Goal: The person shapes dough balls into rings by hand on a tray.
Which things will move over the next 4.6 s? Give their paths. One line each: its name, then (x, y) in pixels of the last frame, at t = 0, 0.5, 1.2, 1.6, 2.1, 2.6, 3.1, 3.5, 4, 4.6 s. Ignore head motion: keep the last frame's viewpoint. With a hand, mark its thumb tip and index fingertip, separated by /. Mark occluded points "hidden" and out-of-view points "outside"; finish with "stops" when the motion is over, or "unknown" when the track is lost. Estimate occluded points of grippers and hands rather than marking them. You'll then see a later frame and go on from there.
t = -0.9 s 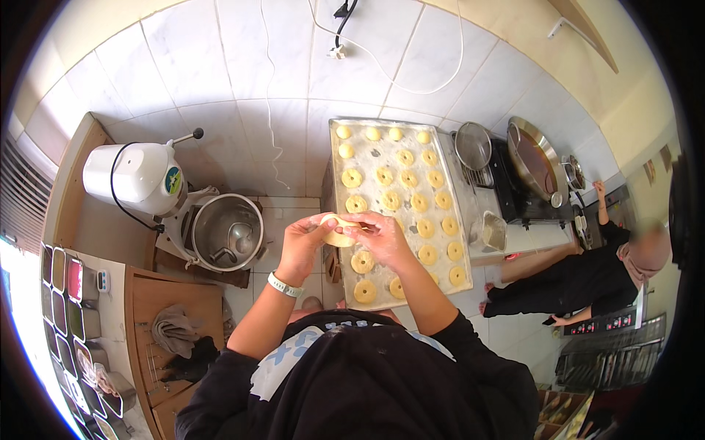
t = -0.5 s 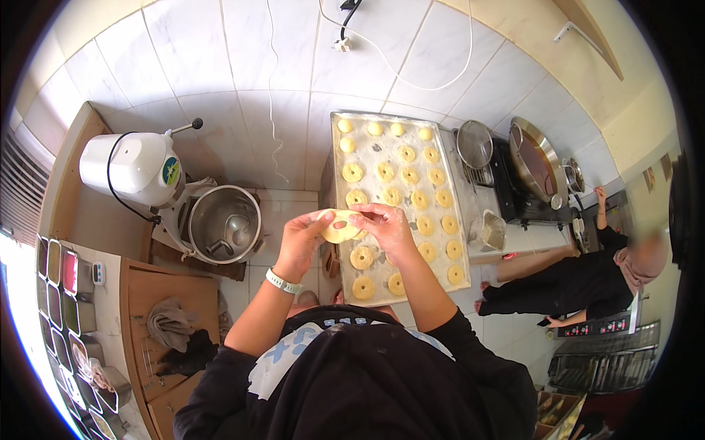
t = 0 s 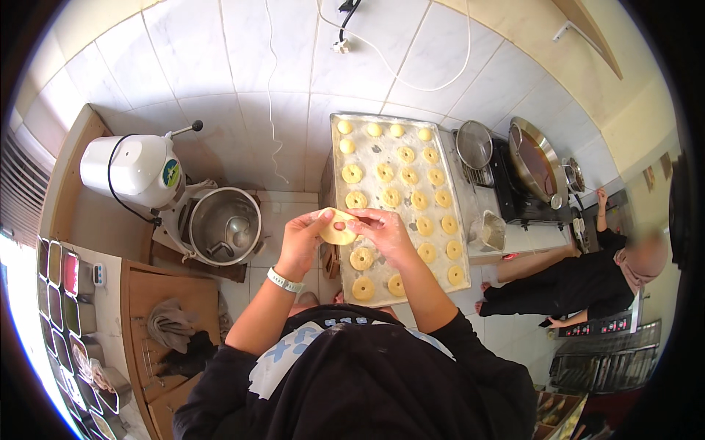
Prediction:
yellow dough ring: (338, 227) (340, 232) (338, 228) (345, 235) (373, 225) (386, 158) (381, 150) stops
left hand: (331, 214)/(338, 215) (335, 214)/(341, 219) (332, 214)/(339, 220) (339, 218)/(344, 226) (363, 212)/(369, 221) (290, 240)/(297, 240) (295, 232)/(301, 233) (323, 209)/(329, 213) (346, 192)/(368, 204) (279, 211)/(307, 208)
right hand: (351, 223)/(346, 213) (348, 224)/(345, 211) (350, 225)/(347, 215) (350, 228)/(348, 217) (370, 230)/(363, 222) (381, 161)/(379, 159) (435, 166)/(435, 157) (479, 242)/(481, 243) (437, 209)/(436, 196) (334, 162)/(337, 142)

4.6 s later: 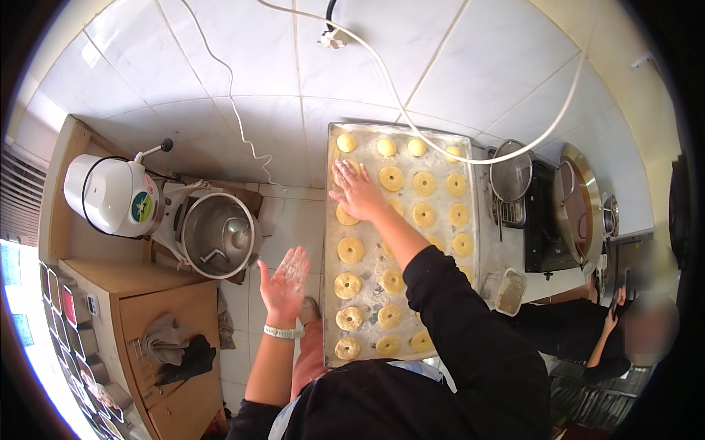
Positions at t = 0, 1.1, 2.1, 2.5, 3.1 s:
yellow dough ball: hidden (347, 173) (346, 286) (406, 330) (419, 404)
left hand: (257, 261)/(293, 250) (249, 289)/(270, 277) (334, 294)/(343, 297) (398, 327)/(403, 326) (413, 401)/(418, 393)
right hand: (330, 192)/(335, 163) (359, 178)/(352, 172) (340, 304)/(348, 294) (397, 351)/(405, 342) (423, 411)/(429, 403)

